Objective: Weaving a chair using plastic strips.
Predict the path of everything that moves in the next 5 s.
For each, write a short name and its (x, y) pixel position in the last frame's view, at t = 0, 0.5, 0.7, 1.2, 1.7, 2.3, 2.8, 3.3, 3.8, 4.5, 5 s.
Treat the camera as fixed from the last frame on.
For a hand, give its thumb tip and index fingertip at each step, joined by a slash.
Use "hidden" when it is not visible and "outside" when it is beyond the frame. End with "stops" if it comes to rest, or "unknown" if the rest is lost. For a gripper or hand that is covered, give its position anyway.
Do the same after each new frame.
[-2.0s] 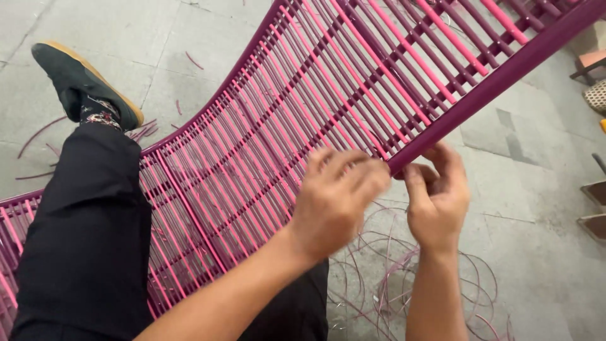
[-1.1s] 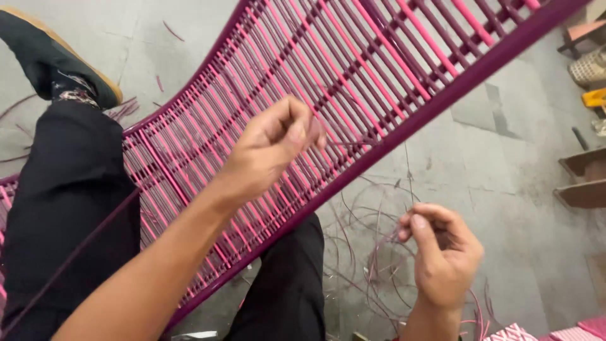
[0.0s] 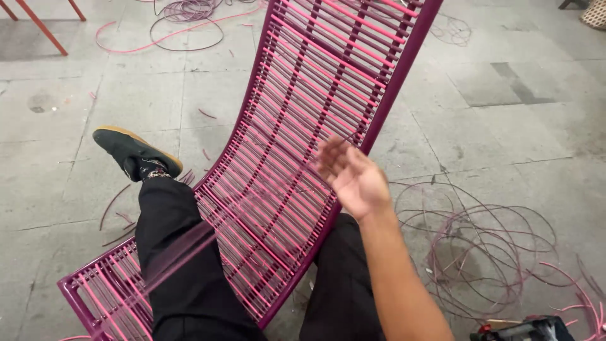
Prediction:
thin purple plastic weaving strip: (241, 207) (359, 199) (332, 231) (330, 161) (341, 183) (345, 145) (345, 118) (299, 119) (302, 121) (315, 109) (317, 218)
right hand: (347, 146)/(329, 143) (374, 159)/(368, 159) (357, 177)/(352, 175) (327, 165)/(318, 168) (345, 199)/(337, 190) (410, 140)/(401, 137) (371, 126)/(363, 119) (406, 193)/(406, 187) (373, 126)/(369, 117) (395, 136)/(397, 116) (326, 202)/(334, 187)

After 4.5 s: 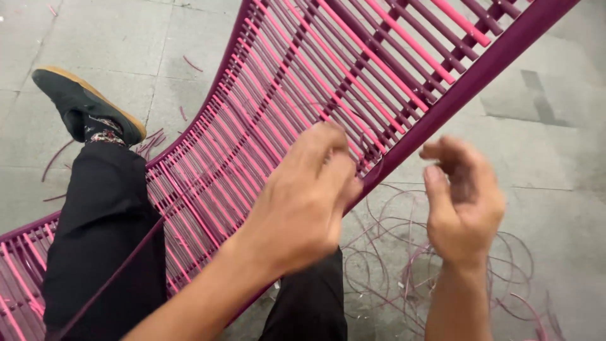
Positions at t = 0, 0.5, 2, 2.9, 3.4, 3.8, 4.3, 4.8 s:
thin purple plastic weaving strip: (317, 114) (287, 296) (365, 225) (358, 188) (356, 174) (363, 144) (440, 180) (338, 124)
left hand: (357, 187)/(346, 173) outside unknown
right hand: (424, 171)/(435, 145) (307, 263)/(324, 236) (369, 241)/(357, 247) (428, 211)/(415, 211) (385, 156)/(379, 145) (401, 185)/(403, 175) (450, 213)/(444, 214) (410, 171)/(412, 163)

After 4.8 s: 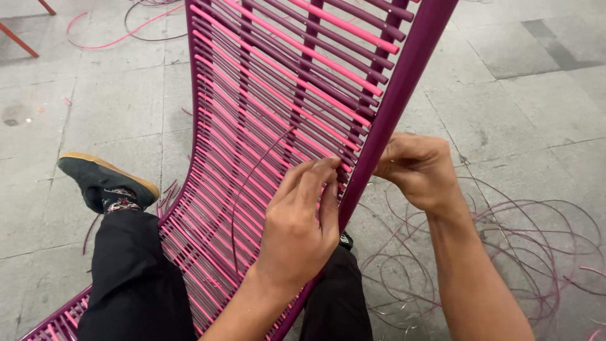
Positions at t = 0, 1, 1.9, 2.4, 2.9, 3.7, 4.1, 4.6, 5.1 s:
thin purple plastic weaving strip: (275, 144) (328, 177) outside (302, 294) (331, 241) (321, 178) (311, 160) (354, 218) (282, 170)
left hand: (335, 185)/(332, 169) (320, 200)/(323, 186) unknown
right hand: (368, 170)/(366, 161) (380, 182)/(388, 135) outside (324, 232)/(310, 227) (335, 254)/(326, 263) (406, 177)/(395, 181) (341, 158)/(333, 147) (370, 256)/(371, 250) (369, 171)/(364, 156)

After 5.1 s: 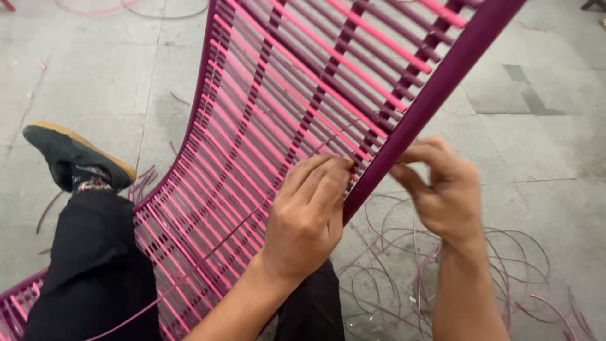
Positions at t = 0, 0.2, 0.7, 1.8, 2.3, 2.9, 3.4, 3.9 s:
thin purple plastic weaving strip: (308, 159) (324, 147) (349, 134) (265, 297) (299, 265) (329, 238) (340, 191) (352, 170)
left hand: (344, 185)/(347, 172) (346, 187)/(349, 173) (345, 185)/(350, 169) outside unknown
right hand: (390, 173)/(389, 157) (375, 175)/(373, 163) (366, 172)/(362, 156) (284, 280)/(283, 281) (317, 234)/(310, 222) (337, 243)/(323, 248) outside (396, 165)/(386, 147)

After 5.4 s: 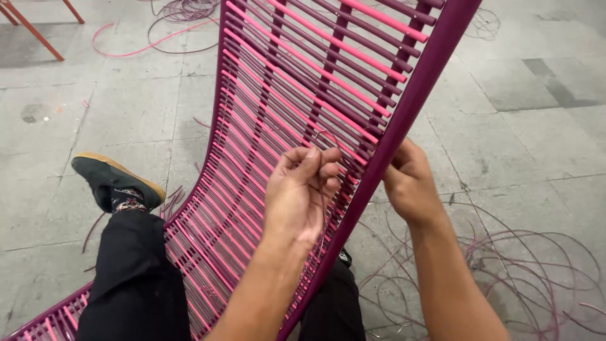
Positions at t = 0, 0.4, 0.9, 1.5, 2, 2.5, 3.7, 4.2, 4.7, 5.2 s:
thin purple plastic weaving strip: (322, 175) (324, 171) (307, 152) (277, 159) (263, 169) (334, 189) outside (225, 307) outside (340, 304)
purple and pink woven chair frame: (260, 194) (260, 194) (260, 194) (260, 194) (260, 194) (260, 194) (298, 211) (306, 212) stops
left hand: (311, 148)/(312, 150) (313, 158)/(309, 160) (314, 158)/(303, 153) (330, 189)/(332, 176) (336, 190)/(341, 169) (307, 302)/(299, 300) outside unknown
right hand: (371, 152)/(364, 140) (367, 154)/(361, 139) (369, 179)/(368, 170) (384, 168)/(382, 153) (375, 180)/(373, 151) (374, 219)/(371, 207) (341, 288)/(354, 282) (347, 312)/(337, 285) outside outside

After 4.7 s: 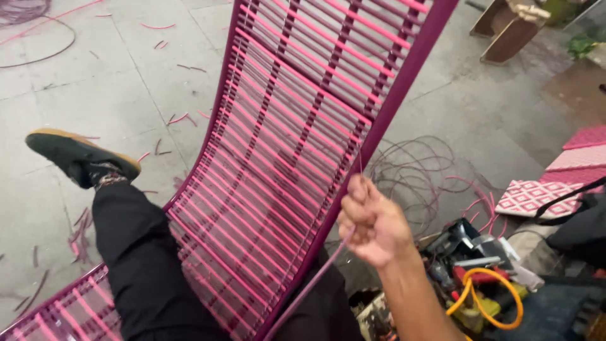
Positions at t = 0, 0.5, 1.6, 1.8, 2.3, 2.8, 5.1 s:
thin purple plastic weaving strip: (348, 232) (353, 180) (383, 106) (368, 100) (400, 124) (319, 101) (392, 191)
right hand: (357, 198)/(363, 198) (353, 234)/(350, 244) (415, 99)/(390, 97) (402, 122)/(406, 113) (435, 155)/(432, 149) (384, 119)/(383, 105) (395, 211)/(385, 217)

